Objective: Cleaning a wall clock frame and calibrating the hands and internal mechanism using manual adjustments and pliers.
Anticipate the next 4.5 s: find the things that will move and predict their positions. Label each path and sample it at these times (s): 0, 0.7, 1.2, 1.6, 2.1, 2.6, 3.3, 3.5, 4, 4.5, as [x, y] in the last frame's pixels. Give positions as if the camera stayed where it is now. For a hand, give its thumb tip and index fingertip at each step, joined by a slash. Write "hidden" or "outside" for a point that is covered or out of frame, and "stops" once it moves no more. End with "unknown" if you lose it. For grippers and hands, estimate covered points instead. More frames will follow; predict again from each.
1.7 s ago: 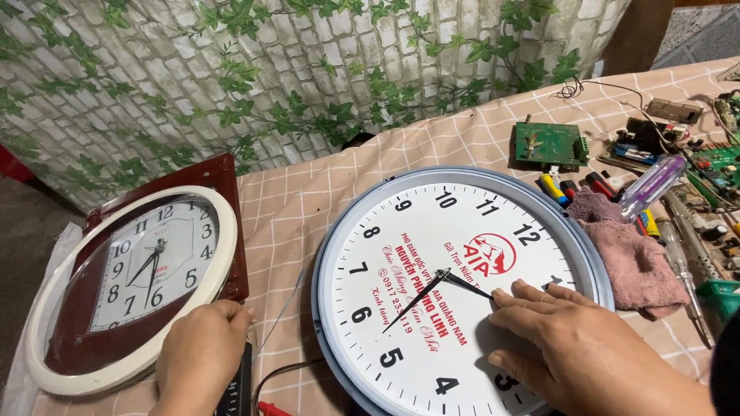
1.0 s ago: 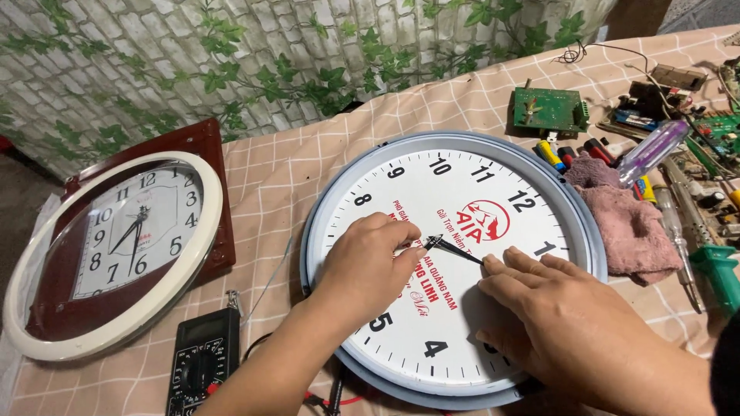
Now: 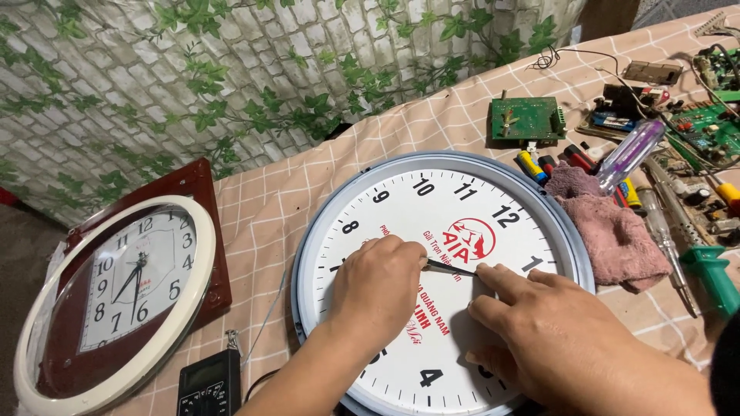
black clock hands: [434, 265] [430, 264] [276, 245] [193, 266] [242, 310] [238, 315] [232, 322] stops
pink cloth: [610, 237] [610, 237] [610, 237] [610, 237] [610, 237] [610, 237] [610, 237] [610, 237] [610, 237] [593, 230]
left hand: [416, 260]/[416, 270] [416, 265]/[415, 265] [271, 261]/[279, 259] [175, 284]/[176, 276] [192, 338]/[224, 337] [293, 293]/[284, 287] [313, 307]/[290, 278] [337, 291]/[314, 254] [450, 317]/[450, 275] [446, 320]/[448, 280]
right hand: [478, 351]/[486, 322] [470, 360]/[486, 320] [475, 360]/[486, 322] [474, 365]/[481, 320] [479, 367]/[482, 316] [473, 361]/[480, 314] [582, 281]/[583, 267] [581, 280]/[584, 267] [687, 236]/[687, 236] [598, 196]/[629, 186]

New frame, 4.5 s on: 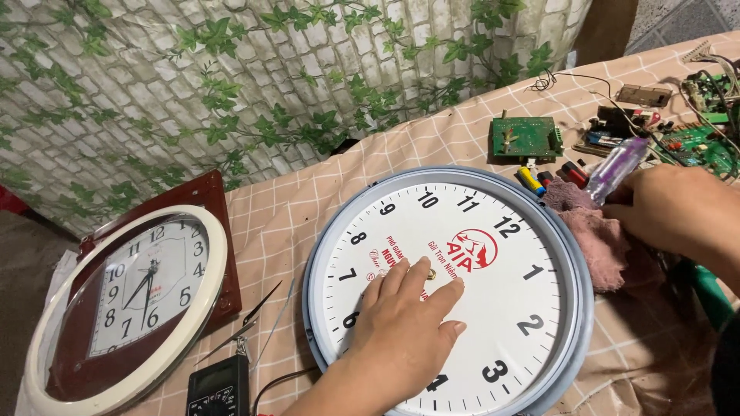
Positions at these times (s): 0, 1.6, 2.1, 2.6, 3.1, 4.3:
red and black pliers: hidden [695, 105] [453, 193] [426, 244] [422, 246] [439, 218]
pink cloth: [597, 237] [587, 269] stops
left hand: [457, 325]/[458, 287] [457, 316]/[456, 279] [389, 209]/[381, 160] [376, 232]/[380, 221] [381, 240]/[378, 231] [450, 280]/[443, 150]
right hand: [599, 209]/[629, 200] [719, 214]/[715, 215] [490, 136]/[493, 137] [442, 203]/[445, 207] [435, 218]/[442, 216] [453, 227]/[427, 221]

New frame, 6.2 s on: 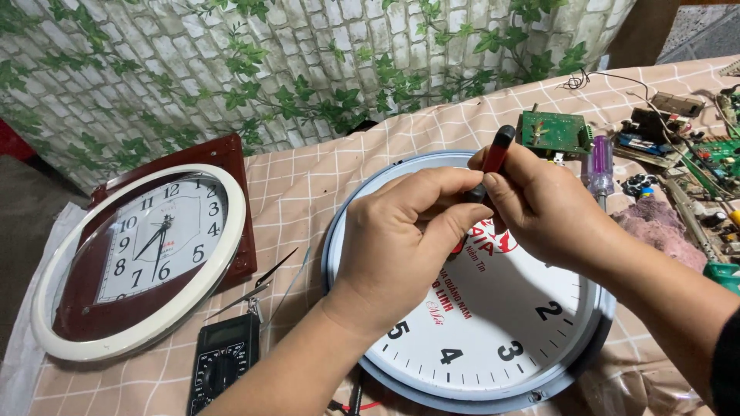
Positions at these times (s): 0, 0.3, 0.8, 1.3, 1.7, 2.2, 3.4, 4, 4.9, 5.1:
red and black pliers: [486, 185] [474, 209] [459, 189] [470, 216] [447, 225] [447, 227] [459, 200] [453, 209] [453, 225] [452, 228]
left hand: [486, 207]/[487, 179] [509, 243]/[526, 166] [497, 194]/[473, 140] [480, 178]/[467, 148] [407, 183]/[404, 162] [413, 183]/[411, 159] [464, 226]/[461, 188] [492, 242]/[468, 161] [433, 192]/[395, 138] [421, 195]/[415, 167]
right hand: [489, 178]/[478, 166] [483, 217]/[479, 205] [519, 200]/[479, 178] [489, 223]/[473, 206] [507, 205]/[494, 198] [498, 210]/[486, 200] [477, 179]/[467, 180] [472, 211]/[460, 217] [498, 218]/[485, 212] [496, 192]/[482, 195]

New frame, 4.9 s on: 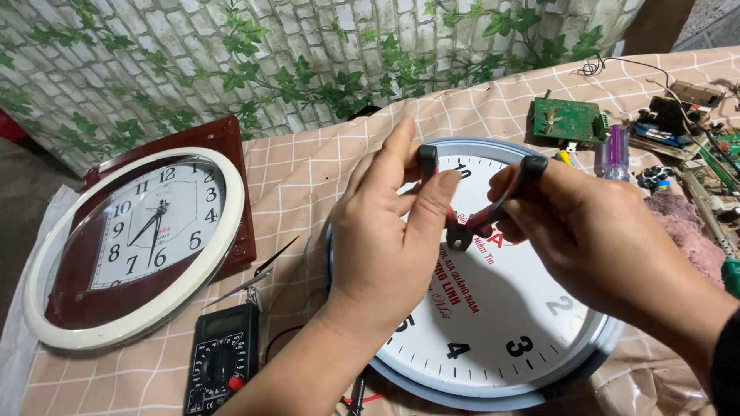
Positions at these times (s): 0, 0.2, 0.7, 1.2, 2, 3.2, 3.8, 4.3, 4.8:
red and black pliers: [466, 215] [465, 218] [476, 189] [472, 190] [460, 194] [462, 201] [502, 202] [489, 211] [466, 194]
left hand: [450, 178]/[408, 118] [435, 181]/[428, 151] [485, 211]/[470, 176] [513, 228]/[500, 125] [499, 186]/[428, 117] [527, 220]/[481, 135] [479, 205]/[475, 143] [540, 244]/[536, 119] [511, 206]/[475, 134]
right hand: [512, 208]/[499, 201] [511, 181]/[496, 184] [492, 166]/[484, 165] [474, 166]/[461, 182] [507, 206]/[501, 191] [524, 222]/[486, 199] [531, 195]/[512, 173] [491, 185]/[479, 173] [520, 201]/[483, 165]

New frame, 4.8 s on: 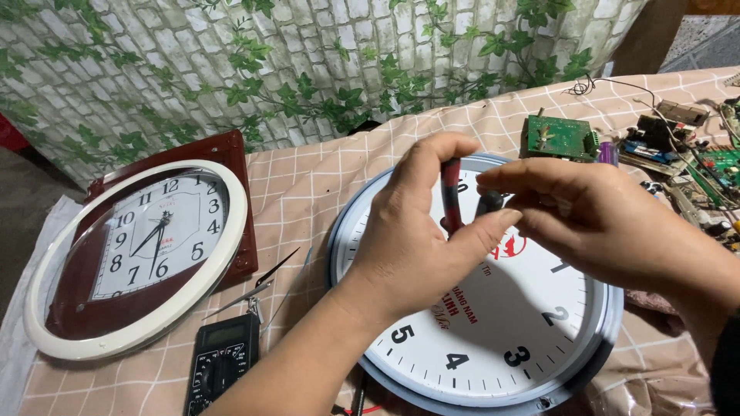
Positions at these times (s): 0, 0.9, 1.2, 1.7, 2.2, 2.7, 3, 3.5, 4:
red and black pliers: [465, 208] [462, 231] [458, 231] [465, 226] [467, 208] [465, 213] [461, 214] [461, 215] [491, 225]
left hand: [508, 220]/[473, 152] [409, 182]/[424, 152] [420, 185]/[431, 152] [450, 204]/[452, 173] [502, 238]/[486, 188] [515, 252]/[467, 190] [515, 233]/[449, 187] [513, 220]/[450, 167] [481, 210]/[470, 193]
right hand: [517, 215]/[481, 180] [522, 222]/[508, 204] [504, 221]/[490, 209] [512, 189]/[494, 186] [474, 182]/[457, 188] [468, 197]/[466, 206] [508, 251]/[478, 216] [513, 240]/[503, 213] [529, 195]/[513, 169]

